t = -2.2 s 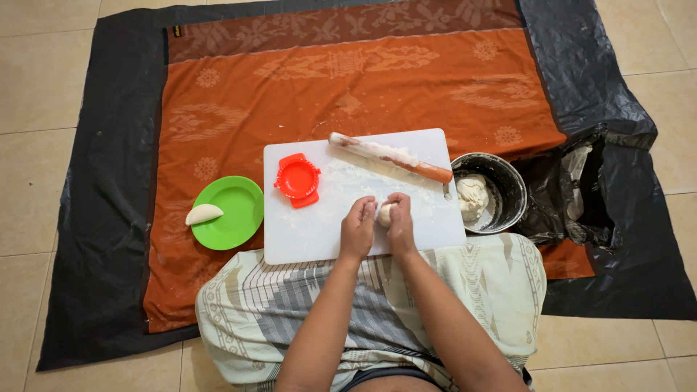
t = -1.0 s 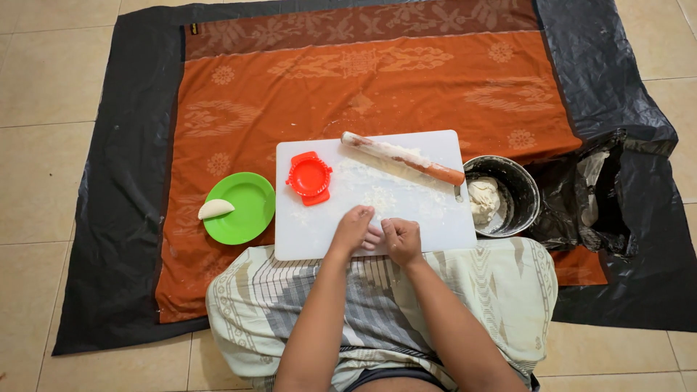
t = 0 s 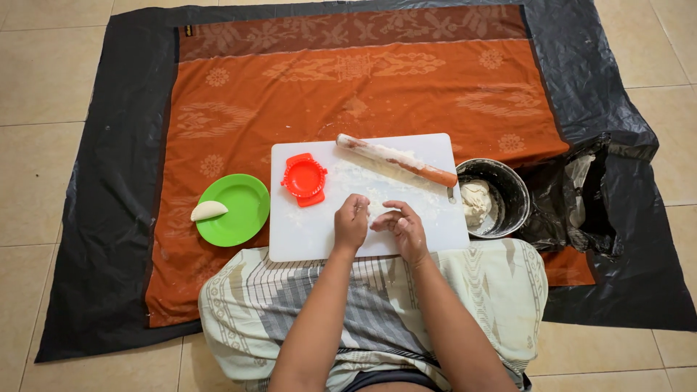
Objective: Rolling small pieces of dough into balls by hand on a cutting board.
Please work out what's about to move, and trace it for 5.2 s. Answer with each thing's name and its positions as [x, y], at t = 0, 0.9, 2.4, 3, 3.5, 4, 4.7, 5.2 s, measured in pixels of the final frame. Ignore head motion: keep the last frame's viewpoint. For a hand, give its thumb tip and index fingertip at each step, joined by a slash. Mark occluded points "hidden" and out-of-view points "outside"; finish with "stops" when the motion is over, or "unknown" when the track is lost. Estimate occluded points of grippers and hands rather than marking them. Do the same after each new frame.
small white dough ball: [382, 209] [391, 220] [370, 229] [388, 224] [404, 219] [350, 211] [368, 212] [382, 212]
left hand: [362, 199]/[369, 206] [357, 194]/[362, 195] [358, 202]/[373, 216] [370, 194]/[373, 195] [361, 205]/[368, 207] [338, 197]/[351, 201] [378, 202]/[374, 200] [364, 208]/[369, 197]
right hand: [402, 219]/[384, 202] [374, 209]/[382, 222] [392, 205]/[383, 205] [393, 207]/[380, 214] [391, 206]/[398, 204] [397, 213]/[372, 197] [393, 203]/[379, 213] [398, 202]/[395, 190]

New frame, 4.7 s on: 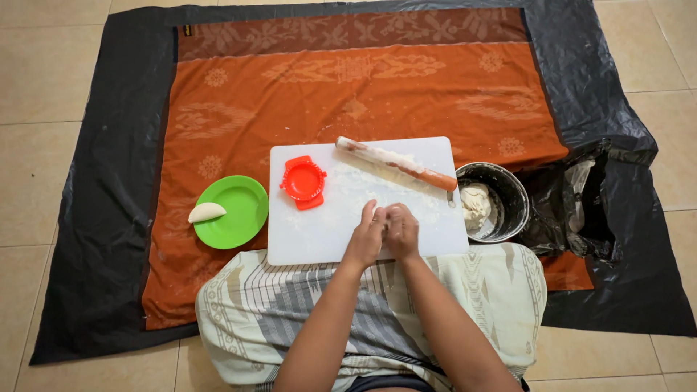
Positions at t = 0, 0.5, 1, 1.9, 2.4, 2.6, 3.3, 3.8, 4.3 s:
small white dough ball: [369, 214] [383, 215] [382, 211] [381, 205] [379, 207] [378, 208] [375, 212] [368, 232] hidden
left hand: [380, 205]/[375, 202] [365, 210]/[370, 199] [354, 203]/[359, 219] [375, 209]/[377, 197] [353, 197]/[361, 207] [355, 197]/[358, 203] [366, 211]/[370, 199] [365, 211]/[369, 224] [357, 227]/[367, 211]
right hand: [395, 206]/[380, 215] [399, 204]/[397, 193] [381, 210]/[369, 210] [395, 208]/[387, 198] [382, 219]/[368, 210] [381, 215]/[369, 220] [389, 214]/[390, 194] [380, 224]/[371, 203] [375, 207]/[374, 219]

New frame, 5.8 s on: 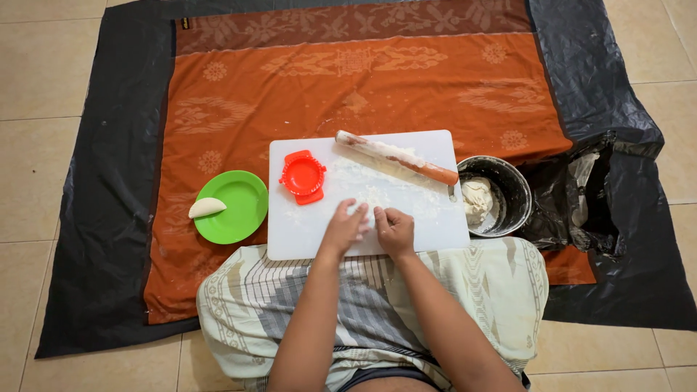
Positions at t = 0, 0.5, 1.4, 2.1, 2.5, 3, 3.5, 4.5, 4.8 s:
small white dough ball: hidden [367, 203] hidden hidden [352, 220] [364, 214] [377, 208] [409, 224] [384, 217]
left hand: [365, 204]/[353, 201] [357, 203]/[359, 191] [371, 200]/[376, 206] [344, 196]/[352, 195] [344, 196]/[354, 207] [353, 192]/[358, 192] [377, 211]/[379, 198] [380, 213]/[385, 207] [383, 220]/[380, 206]
right hand: [376, 207]/[379, 229] [381, 201]/[371, 208] [385, 202]/[379, 220] [363, 211]/[355, 195] [377, 206]/[368, 208] [389, 203]/[379, 213] [388, 206]/[377, 195] [386, 216]/[401, 221] [411, 211]/[395, 197]

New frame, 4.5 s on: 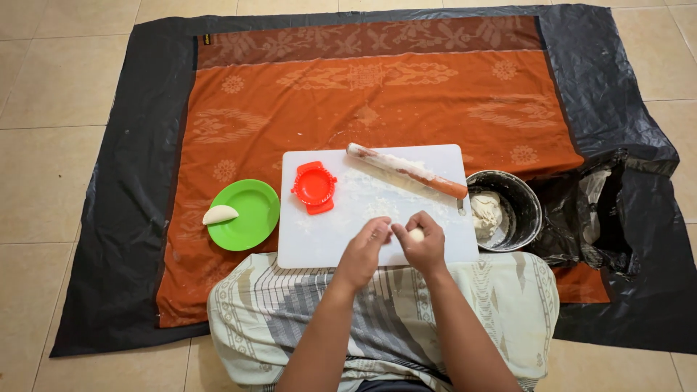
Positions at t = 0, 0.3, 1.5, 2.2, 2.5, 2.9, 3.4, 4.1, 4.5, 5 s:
small white dough ball: [416, 235] [391, 227] [414, 227] [357, 232] [382, 231] [406, 230] [408, 234] [411, 239] [370, 229] [368, 248]
left hand: [386, 223]/[392, 217] [390, 230]/[386, 216] [370, 211]/[376, 206] [346, 205]/[363, 221] [357, 213]/[356, 205] [361, 217]/[371, 214] [367, 214]/[374, 230] [361, 229]/[368, 226] [372, 225]/[370, 217] [355, 221]/[375, 236]
right hand: [393, 226]/[408, 232] [418, 222]/[402, 208] [393, 210]/[401, 229] [374, 255]/[362, 232] [377, 221]/[382, 228] [391, 213]/[395, 224] [399, 237]/[382, 235] [384, 231]/[402, 242] [401, 236]/[380, 219] [388, 255]/[370, 237]

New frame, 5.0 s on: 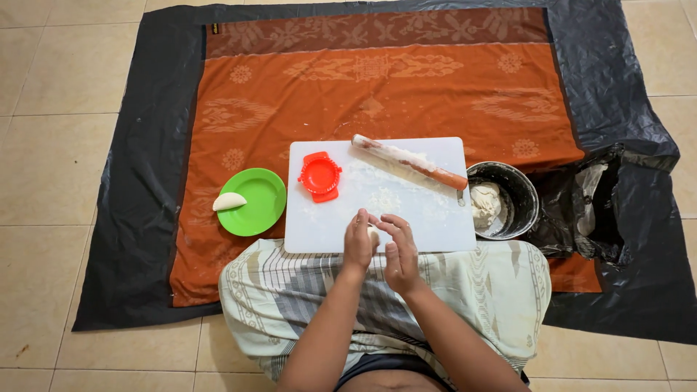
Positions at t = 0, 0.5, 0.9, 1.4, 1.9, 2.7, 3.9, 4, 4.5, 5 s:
small white dough ball: [372, 235] [413, 227] hidden hidden hidden hidden hidden hidden hidden [406, 235]
left hand: [362, 209]/[380, 224] [374, 215]/[381, 213] [368, 208]/[365, 203] [367, 203]/[371, 203] [389, 215]/[387, 211] [363, 207]/[373, 209] [353, 209]/[355, 209] [352, 210]/[355, 209] [347, 209]/[342, 202] [375, 215]/[375, 209]
right hand: [392, 241]/[375, 225] [395, 215]/[413, 221] [399, 232]/[382, 210] [387, 228]/[372, 226] [397, 206]/[399, 231] [384, 230]/[370, 223] [385, 245]/[378, 225] [390, 242]/[381, 231] [376, 208]/[377, 205] [417, 206]/[402, 214]

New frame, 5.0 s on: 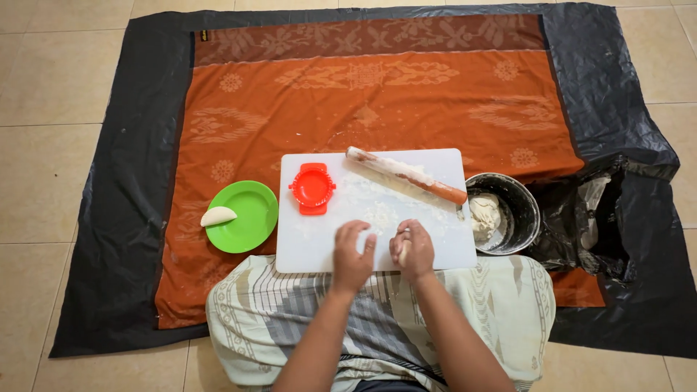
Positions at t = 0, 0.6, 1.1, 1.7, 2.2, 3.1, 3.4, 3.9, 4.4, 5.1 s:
small white dough ball: [404, 252] hidden hidden [394, 239] [370, 243] [377, 238] [346, 251] [371, 237] [395, 224] [381, 226]
left hand: [372, 232]/[371, 226] [345, 218]/[356, 238] [364, 226]/[379, 224] [392, 243]/[394, 230] [358, 218]/[380, 231] [366, 237]/[367, 222] [333, 227]/[350, 237] [348, 233]/[360, 216] [383, 223]/[390, 209] [370, 205]/[383, 207]
right hand: [416, 221]/[399, 229] [400, 250]/[370, 239] [394, 244]/[384, 246] [404, 241]/[395, 223] [396, 260]/[381, 240] [397, 228]/[388, 214] [371, 258]/[357, 244] [382, 238]/[371, 242] [411, 217]/[406, 205] [388, 232]/[377, 213]

